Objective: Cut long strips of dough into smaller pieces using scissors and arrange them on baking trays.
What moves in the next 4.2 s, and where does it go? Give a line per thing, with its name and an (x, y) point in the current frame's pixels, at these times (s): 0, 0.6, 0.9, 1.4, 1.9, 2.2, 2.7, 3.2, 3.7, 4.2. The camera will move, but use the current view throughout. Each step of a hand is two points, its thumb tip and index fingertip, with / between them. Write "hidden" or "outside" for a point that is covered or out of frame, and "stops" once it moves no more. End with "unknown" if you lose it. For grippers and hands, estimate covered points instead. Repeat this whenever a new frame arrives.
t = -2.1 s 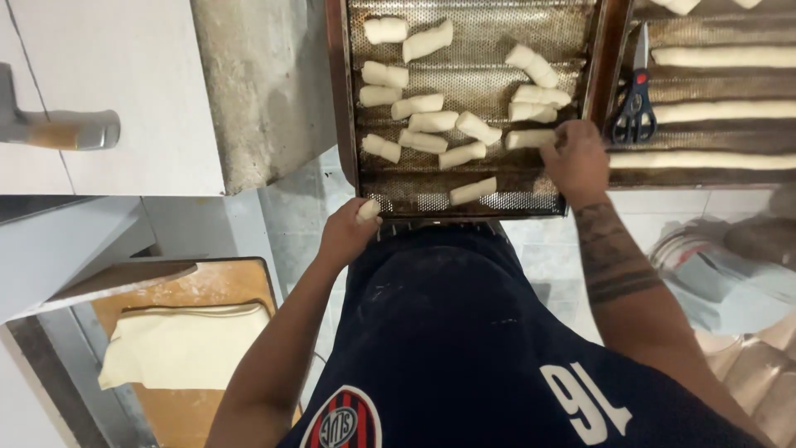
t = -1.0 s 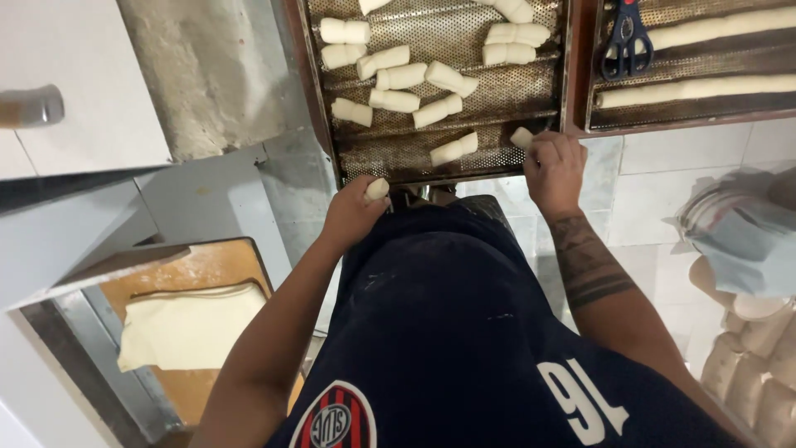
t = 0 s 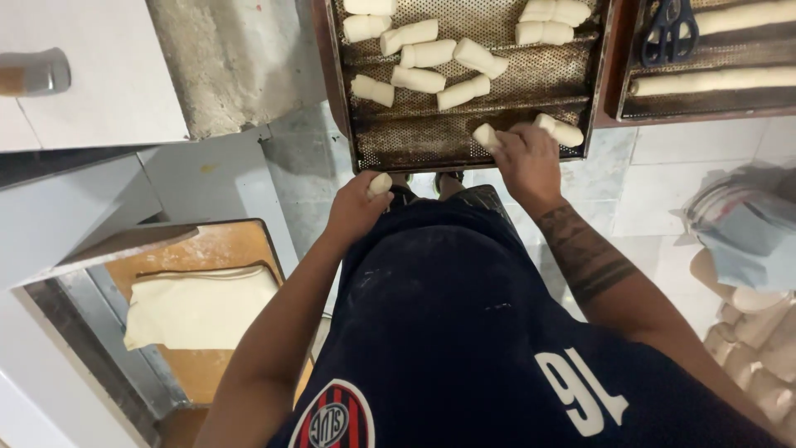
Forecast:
short dough piece: (379, 184) (427, 163) (457, 155) (451, 150) stops
short dough piece: (463, 92) (463, 92) (463, 92) (451, 97) (376, 146) (384, 151) stops
short dough piece: (418, 80) (418, 80) (418, 80) (418, 80) (418, 80) (419, 79) (403, 86) (422, 86) stops
short dough piece: (428, 53) (428, 53) (428, 53) (428, 53) (428, 53) (428, 53) (428, 53) (428, 53) (420, 61) (529, 17)
left hand: (394, 193)/(384, 176) (421, 179)/(431, 150) (456, 137)/(453, 145) (416, 162)/(438, 137) (333, 171)/(333, 154) (324, 160)/(323, 142) (312, 156)/(313, 139) (317, 147)/(323, 128) (316, 149)/(323, 129) (328, 146)/(334, 126)
right hand: (495, 147)/(500, 133) (500, 150)/(503, 126) (499, 156)/(505, 143) (455, 102)/(457, 83) (387, 158)/(391, 140) (385, 114)/(389, 96) (396, 97)/(399, 84) (432, 105)/(438, 90) (428, 75)/(432, 52) (534, 32)/(534, 18)

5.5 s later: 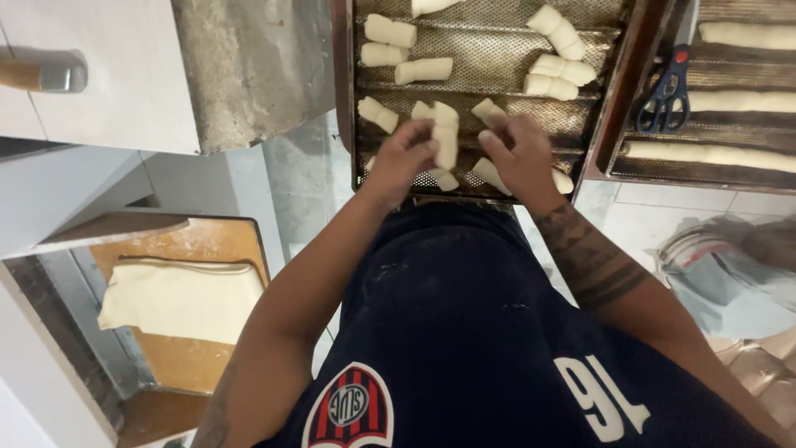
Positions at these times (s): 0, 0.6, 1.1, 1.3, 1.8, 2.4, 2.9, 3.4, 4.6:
short dough piece: (444, 134) (544, 126) (563, 127) stops
short dough piece: (423, 71) (423, 71) (432, 70) (407, 77) (372, 126) (352, 116) (363, 100) outside outside
short dough piece: (434, 5) (434, 5) (434, 5) (434, 5) (434, 5) outside outside outside outside
short dough piece: (556, 31) (556, 31) (556, 31) (556, 31) (556, 31) (556, 31) (556, 31) hidden outside
left hand: (439, 144)/(439, 122) (459, 152)/(461, 134) (415, 77)/(422, 59) (401, 92)/(401, 74) (368, 139)/(365, 123) (349, 125)/(348, 115) (354, 103)/(359, 87) (368, 93)/(371, 73) (377, 133)/(380, 120)
right hand: (487, 133)/(493, 117) (546, 138)/(565, 124) (452, 35)/(456, 22) outside outside outside outside outside outside

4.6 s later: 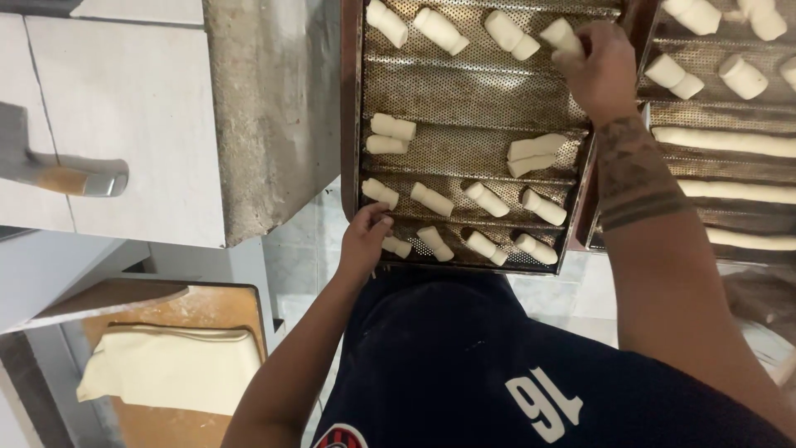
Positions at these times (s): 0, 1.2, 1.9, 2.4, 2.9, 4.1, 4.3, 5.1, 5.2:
short dough piece: (562, 40) (574, 57) stops
short dough piece: (537, 147) (445, 202) (463, 165) (478, 137) hidden (489, 161) (491, 157) (485, 147) (484, 148)
short dough piece: (531, 164) (426, 199) (362, 200) (400, 142) (395, 160) (428, 154) (449, 120) (448, 152) (448, 157)
short dough piece: (393, 127) (393, 127) (393, 130) (458, 137) (442, 147) (447, 144) (449, 155) (442, 163) (444, 163)
short dough piece: (387, 146) (387, 146) (387, 146) (393, 162) hidden hidden (383, 147) stops
left hand: (388, 220)/(389, 206) (424, 197)/(425, 194) (369, 210)/(364, 203) (379, 161)/(387, 140) (379, 153)/(393, 149) (416, 153)/(434, 138) (433, 147)/(451, 138) (427, 159)/(439, 154) (432, 160)/(439, 149)
right hand: (557, 55)/(573, 44) (441, 201)/(437, 190) (396, 148)/(401, 129) (460, 144)/(462, 135) (437, 162)/(450, 146) (497, 156)/(488, 149) (497, 155)/(495, 142) (487, 157)/(495, 146) (488, 158)/(494, 148)

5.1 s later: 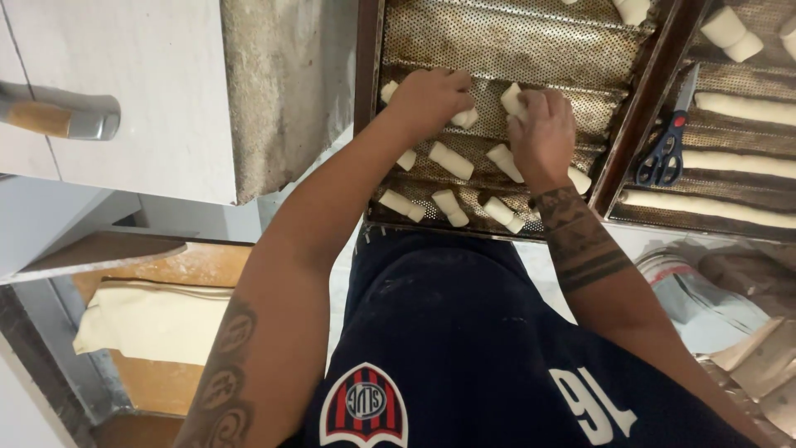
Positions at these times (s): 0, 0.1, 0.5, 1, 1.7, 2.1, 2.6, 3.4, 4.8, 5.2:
blue-handled scissors: (669, 137) (669, 137) (669, 137) (669, 137) (669, 137) (669, 137) (669, 137) (669, 137) (669, 137) (676, 117)
short dough piece: (514, 101) (512, 102) (535, 82) stops
short dough piece: (476, 104) (476, 110) (477, 133) (584, 124) (591, 88) stops
short dough piece: (464, 117) (466, 117) (469, 73) stops
long dough strip: hidden hidden hidden hidden hidden hidden hidden (564, 405) (609, 295) (606, 268)
left hand: (447, 113)/(461, 107) (454, 114)/(462, 101) (494, 138)/(512, 116) (458, 198)/(457, 173) (392, 244)/(389, 231) (372, 212)/(373, 222) (359, 192)/(357, 186) (408, 260)/(403, 253) (563, 298)/(561, 274) (612, 305)/(596, 280)
right hand: (514, 113)/(525, 100) (515, 114)/(524, 103) (524, 131)/(490, 147) (580, 136)/(590, 129) (659, 155)/(665, 153) (582, 234)/(588, 237) (528, 241)/(545, 229) (514, 401)/(508, 396) (652, 338)/(662, 324) (655, 180)/(681, 163)

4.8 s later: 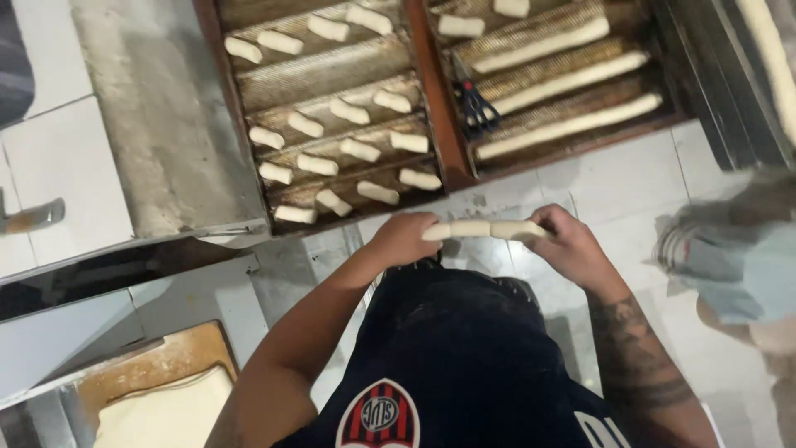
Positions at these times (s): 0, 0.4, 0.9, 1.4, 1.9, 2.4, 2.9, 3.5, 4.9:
blue-handled scissors: (470, 97) (467, 93) (474, 85) (607, 20) (532, 157) (489, 139) (531, 137) (555, 121) (517, 138)
long dough strip: (485, 229) (425, 191) (419, 157) (542, 71) (507, 103) (503, 99) (512, 90) (512, 90) (521, 82)
short dough piece: hidden hidden hidden hidden hidden hidden (455, 150) (383, 62) (392, 61)
left hand: (443, 246)/(439, 230) (435, 212)/(425, 204) (443, 168)/(431, 165) (530, 111)/(515, 94) (465, 154)/(453, 144) (465, 148)/(452, 142) (459, 156)/(454, 140) (389, 62)/(381, 59) (490, 139)/(485, 123)
right hand: (527, 242)/(532, 228) (468, 132)/(484, 115) (482, 110)/(496, 103) (596, 55)/(601, 42) (567, 154)/(546, 164) (517, 133)/(495, 162) (540, 151)/(532, 157) (561, 136)/(545, 143) (523, 151)/(522, 156)

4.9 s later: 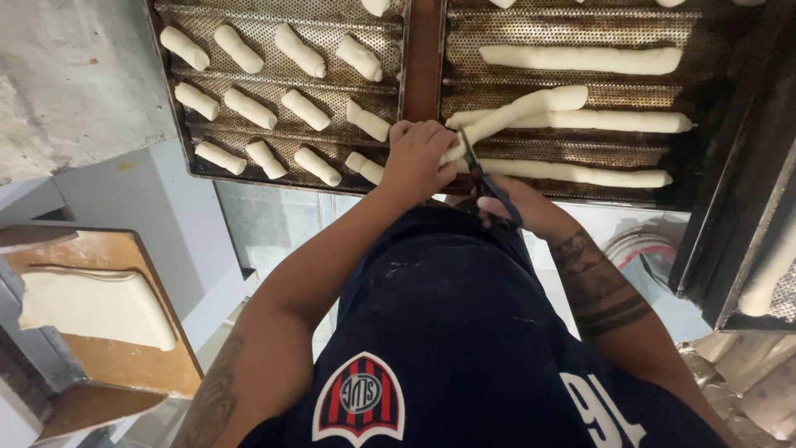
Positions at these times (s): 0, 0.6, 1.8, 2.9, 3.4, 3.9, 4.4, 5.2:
blue-handled scissors: (481, 177) (534, 181) (548, 146) (634, 103) stops
long dough strip: (512, 115) (532, 108) (554, 101) hidden hidden hidden hidden hidden
short dough piece: hidden hidden hidden (371, 169) (265, 154) (228, 60) (227, 22) outside
short dough piece: hidden hidden hidden (455, 103) (343, 34) outside stops
short dough piece: hidden hidden hidden (549, 98) (549, 98) (549, 98) (538, 102) outside
left hand: (453, 162)/(453, 144) (488, 134)/(491, 111) (524, 118)/(532, 99) (373, 174)/(379, 150) (268, 161)/(279, 136) (223, 72)/(245, 44) outside (190, 146)/(191, 129)
right hand: (476, 202)/(476, 201) (534, 207)/(521, 200) (553, 163)/(531, 174) (457, 118)/(467, 93) (333, 47)/(352, 22) outside (517, 123)/(527, 78) (235, 2)/outside

